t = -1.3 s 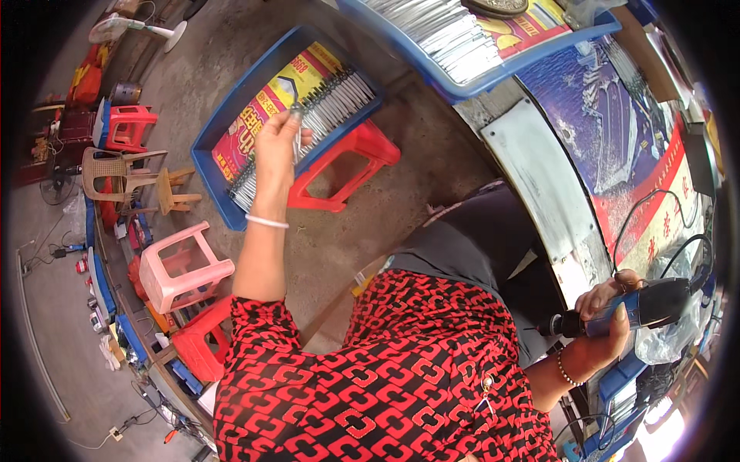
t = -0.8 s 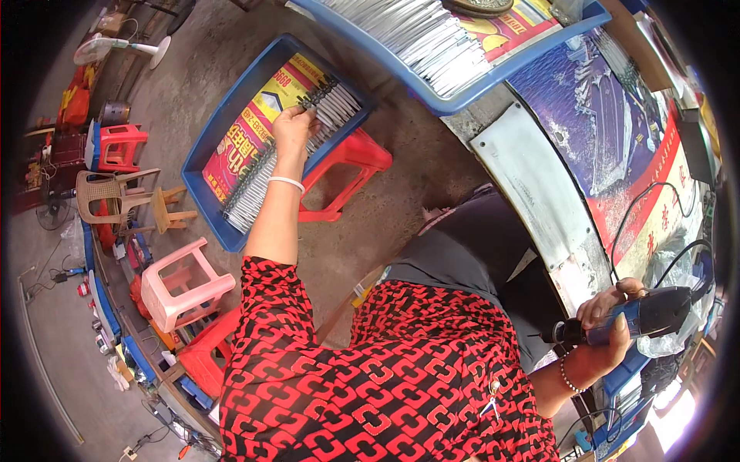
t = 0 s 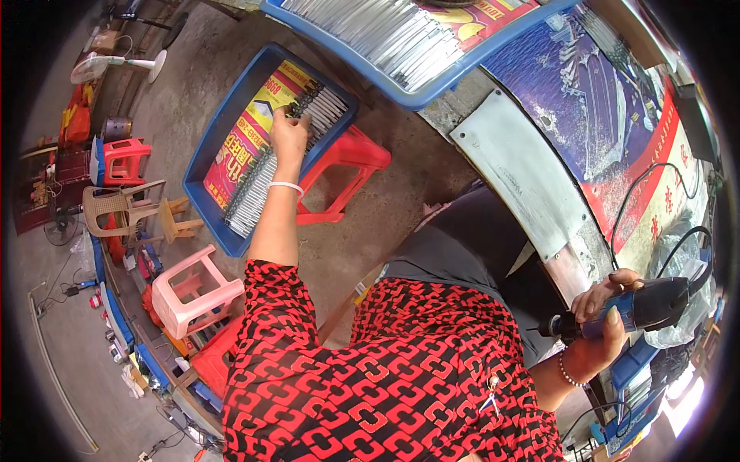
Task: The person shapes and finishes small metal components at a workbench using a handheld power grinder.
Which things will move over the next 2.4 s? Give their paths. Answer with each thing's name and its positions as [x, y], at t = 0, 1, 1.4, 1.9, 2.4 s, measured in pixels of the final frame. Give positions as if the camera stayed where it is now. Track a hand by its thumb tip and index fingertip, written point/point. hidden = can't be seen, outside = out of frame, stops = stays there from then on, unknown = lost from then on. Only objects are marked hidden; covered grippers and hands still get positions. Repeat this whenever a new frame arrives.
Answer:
blue and black handheld power grinder: [624, 312] [637, 370] [643, 374] [646, 376] [649, 369]
left hand: [307, 116]/[291, 111] [592, 412]/[611, 401] [594, 237]/[605, 235] [602, 156]/[628, 154] [605, 153]/[632, 142]
right hand: [614, 312]/[617, 272] [627, 370]/[642, 331] [634, 371]/[647, 338] [639, 371]/[649, 345] [640, 363]/[651, 338]

